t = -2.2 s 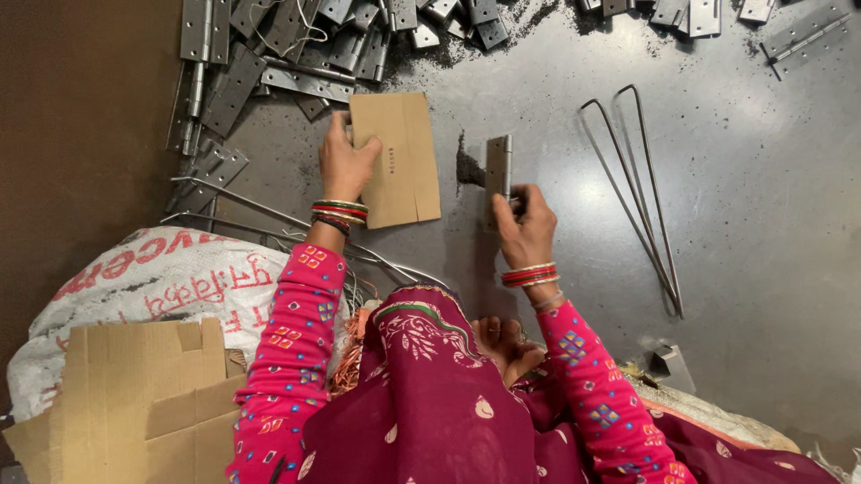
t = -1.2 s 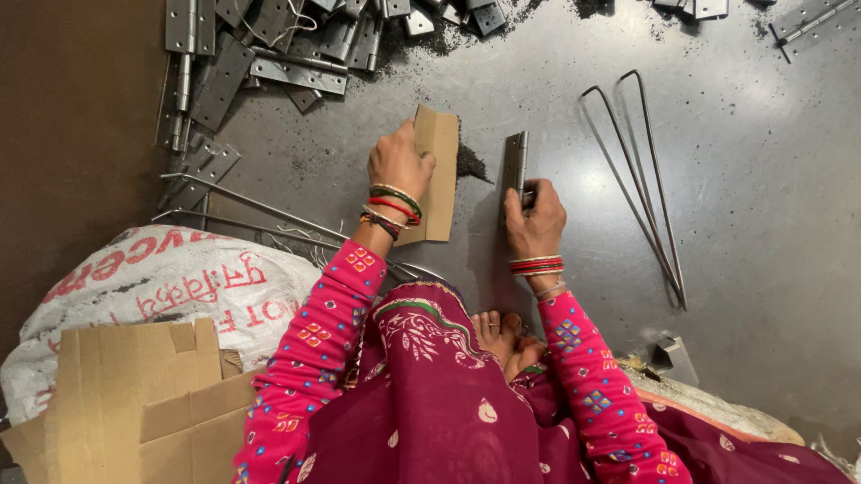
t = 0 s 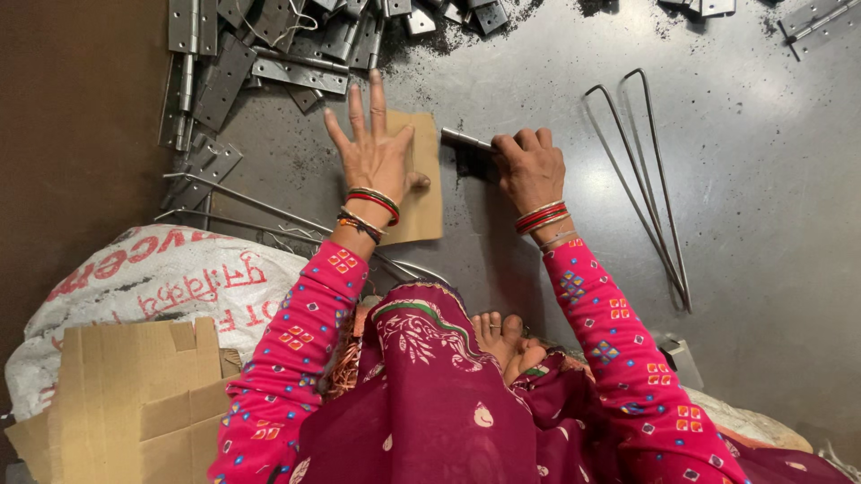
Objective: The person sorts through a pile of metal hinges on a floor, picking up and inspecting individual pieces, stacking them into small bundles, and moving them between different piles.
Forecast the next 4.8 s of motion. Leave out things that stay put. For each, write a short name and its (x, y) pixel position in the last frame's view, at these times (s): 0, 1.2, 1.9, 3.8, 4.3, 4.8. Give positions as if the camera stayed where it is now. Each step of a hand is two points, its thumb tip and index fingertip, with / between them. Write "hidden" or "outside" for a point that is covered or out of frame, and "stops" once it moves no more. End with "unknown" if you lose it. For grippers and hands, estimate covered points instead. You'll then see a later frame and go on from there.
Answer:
steel hinge: (478, 145) (452, 183) (486, 187) (523, 234) (526, 242) (528, 225)
left hand: (419, 182)/(406, 135) (438, 211)/(429, 118) (427, 222)/(411, 135) unknown
right hand: (495, 154)/(496, 146) (462, 208)/(473, 201) (480, 208)/(493, 204) (525, 244)/(539, 236) (525, 247)/(541, 239) (528, 241)/(539, 232)

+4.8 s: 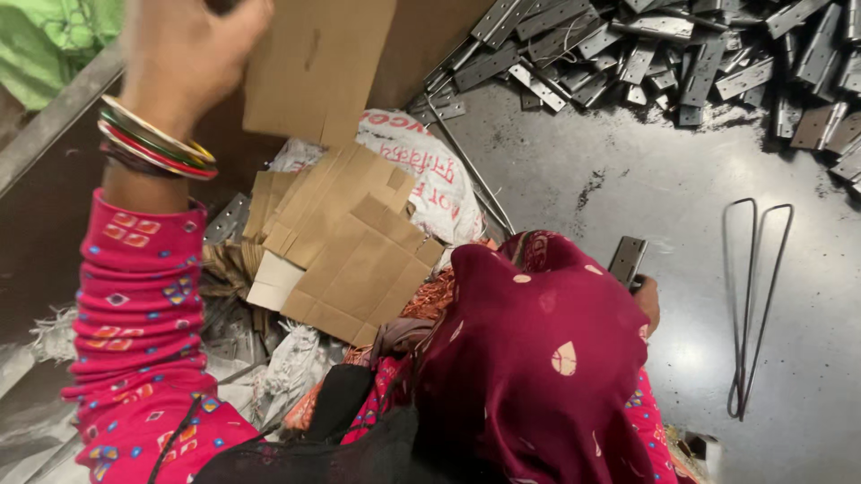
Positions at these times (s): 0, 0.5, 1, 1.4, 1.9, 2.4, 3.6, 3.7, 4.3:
small brown cardboard sheet: hidden (286, 155) (305, 158) stops
steel hinge: (626, 265) (631, 287) (672, 294) (605, 297) (662, 335) hidden hidden hidden hidden
two-pronged wire hook: (752, 302) (752, 302) (752, 302) (752, 302) (752, 302) (708, 295) (684, 56) outside outside
right hand: (619, 275)/(631, 276) (652, 293)/(655, 288) (681, 313)/(688, 317) (633, 318)/(628, 309) (692, 357)/(682, 349) (715, 388)/(747, 406) (685, 150)/(699, 120) (671, 49)/(674, 18) outside

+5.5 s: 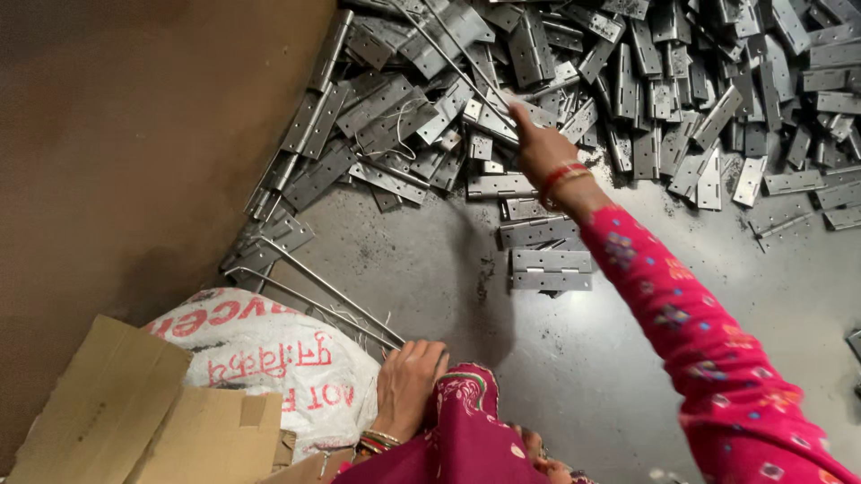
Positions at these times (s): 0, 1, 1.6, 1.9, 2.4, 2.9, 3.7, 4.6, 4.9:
two-pronged wire hook: (457, 56) (405, 127) (563, 233) (498, 79) (581, 218) (479, 93) (606, 221) (605, 335) (681, 326)
left hand: (446, 357)/(440, 349) (446, 357)/(439, 354) (446, 364)/(439, 355) (448, 362)/(439, 354) (449, 363)/(440, 353) (449, 363)/(439, 352) (449, 368)/(438, 354) (443, 374)/(431, 359) (462, 366)/(458, 341)
right hand: (523, 139)/(514, 114) (490, 209)/(464, 172) (630, 329)/(629, 294) (563, 160)/(549, 133) (638, 292)/(634, 262) (535, 165)/(529, 141) (646, 324)/(649, 293) (629, 437)/(642, 408) (673, 427)/(695, 404)

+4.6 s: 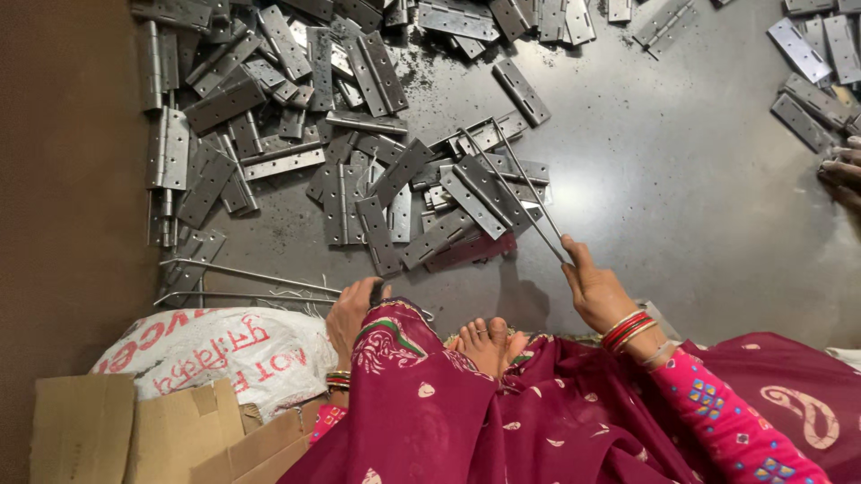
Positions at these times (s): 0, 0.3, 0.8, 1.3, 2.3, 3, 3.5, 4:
two-pronged wire hook: (515, 191) (582, 152) (628, 172) stops
steel hinge: (480, 196) (480, 196) (480, 196) (489, 204) (556, 267) (550, 256) (592, 241) hidden
steel hinge: (437, 238) (437, 238) (437, 238) (437, 238) (443, 248) (511, 261) (543, 267) hidden
steel hinge: hidden hidden hidden hidden (534, 260) (534, 260) (541, 246) (547, 237)
left hand: (387, 288)/(374, 280) (406, 275)/(392, 256) (450, 259)/(432, 229) (408, 235)/(393, 230) (441, 245)/(437, 236) (537, 248)/(534, 246) (508, 263)/(503, 232) (489, 238)/(487, 228)
right hand: (564, 267)/(566, 238) (603, 242)/(614, 214) (511, 221)/(533, 198) (510, 227)/(529, 221) (560, 267)/(567, 259) (566, 259)/(546, 253) (583, 248)/(577, 242) unknown

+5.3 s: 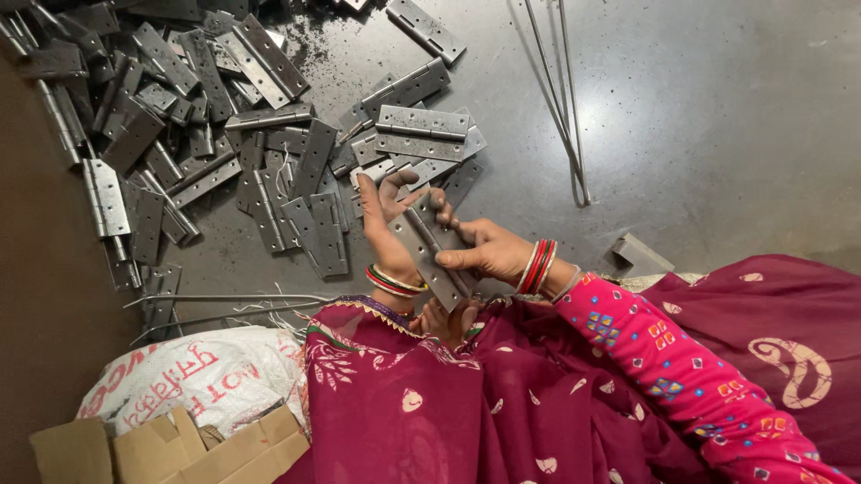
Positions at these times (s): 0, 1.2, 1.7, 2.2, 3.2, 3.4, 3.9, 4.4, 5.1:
steel hinge: (433, 250) (455, 208) (421, 244) (424, 242) (518, 148) hidden hidden hidden hidden
steel hinge: (422, 122) (422, 122) (422, 122) (422, 122) (422, 122) (422, 122) (423, 142) (425, 158) (678, 36)
left hand: (355, 182)/(411, 179) (457, 204)/(442, 188) (400, 194)/(417, 176) (396, 200)/(418, 179) (413, 192)/(410, 175) (410, 171)/(402, 138) (414, 150)/(405, 134) (411, 176)/(399, 162) (436, 172)/(424, 140)
right hand: (441, 258)/(436, 255) (459, 230)/(461, 207) (429, 250)/(424, 258) (431, 241)/(430, 235) (507, 149)/(506, 159) (774, 35)/(753, 30) (553, 100)/(548, 103) (486, 148)/(486, 136) (680, 53)/(668, 49)

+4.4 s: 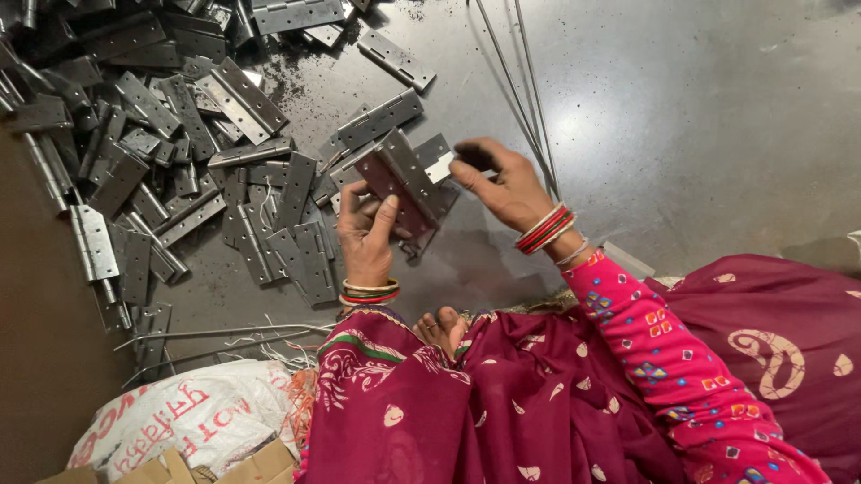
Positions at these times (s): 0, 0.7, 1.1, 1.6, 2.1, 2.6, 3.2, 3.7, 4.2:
steel hinge: (401, 181) (634, 49) hidden hidden hidden hidden hidden hidden hidden
steel hinge: (428, 160) (428, 160) (423, 179) (442, 195) (488, 184) (455, 213) (451, 222) (452, 223) (439, 225)
steel hinge with orange patch: hidden hidden hidden (367, 204) (367, 204) (388, 195) stops
left hand: (389, 200)/(377, 187) (415, 193)/(400, 164) (409, 181)/(405, 172) (430, 199)/(431, 186) (372, 226)/(355, 200) (370, 209)/(366, 199) (402, 187)/(352, 110) (368, 287)/(370, 269) (392, 131)/(357, 117)
right hand: (458, 168)/(459, 157) (634, 66)/(624, 63) (551, 96)/(560, 78) (444, 186)/(443, 173) (467, 175)/(470, 170) (450, 199)/(450, 198) (449, 214)/(454, 206) (451, 212)/(457, 206) (443, 218)/(449, 209)

